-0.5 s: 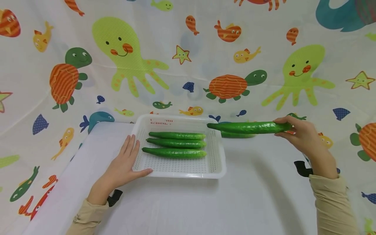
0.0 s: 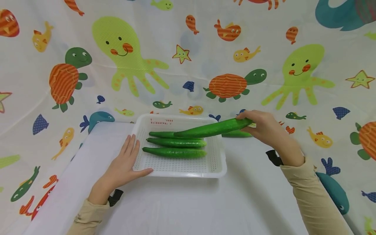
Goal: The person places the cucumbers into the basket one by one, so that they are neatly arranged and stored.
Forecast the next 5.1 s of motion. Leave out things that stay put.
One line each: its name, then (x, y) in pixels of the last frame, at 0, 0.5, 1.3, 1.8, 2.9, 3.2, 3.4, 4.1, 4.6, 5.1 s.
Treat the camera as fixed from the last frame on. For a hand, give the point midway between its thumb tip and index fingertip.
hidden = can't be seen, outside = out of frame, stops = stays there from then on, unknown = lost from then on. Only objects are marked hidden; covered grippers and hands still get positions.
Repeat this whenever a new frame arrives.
dark green cucumber: (214, 129) (182, 141) (174, 154) (175, 161) stops
right hand: (237, 127) (199, 134) (192, 151) (194, 162) (197, 155) (202, 140) (209, 129) (252, 127) (253, 136) (251, 139)

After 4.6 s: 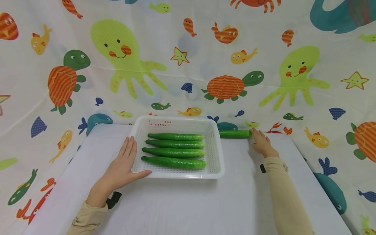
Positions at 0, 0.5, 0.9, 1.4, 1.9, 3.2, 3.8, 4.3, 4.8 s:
lighter green cucumber: (229, 134) (231, 134) (234, 137) (241, 140) (247, 141) (255, 128) (222, 131) (193, 144) (176, 158)
right hand: (251, 137) (249, 140) (249, 142) (257, 145) (267, 146) (280, 134) (250, 131) (221, 138) (196, 150)

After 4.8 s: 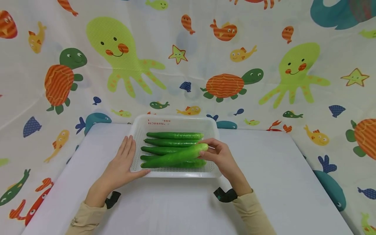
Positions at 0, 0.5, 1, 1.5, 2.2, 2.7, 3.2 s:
lighter green cucumber: (175, 157) (173, 162) (174, 169) (173, 171) stops
right hand: (196, 149) (191, 155) (196, 165) (197, 167) (194, 171) (195, 172) (200, 167)

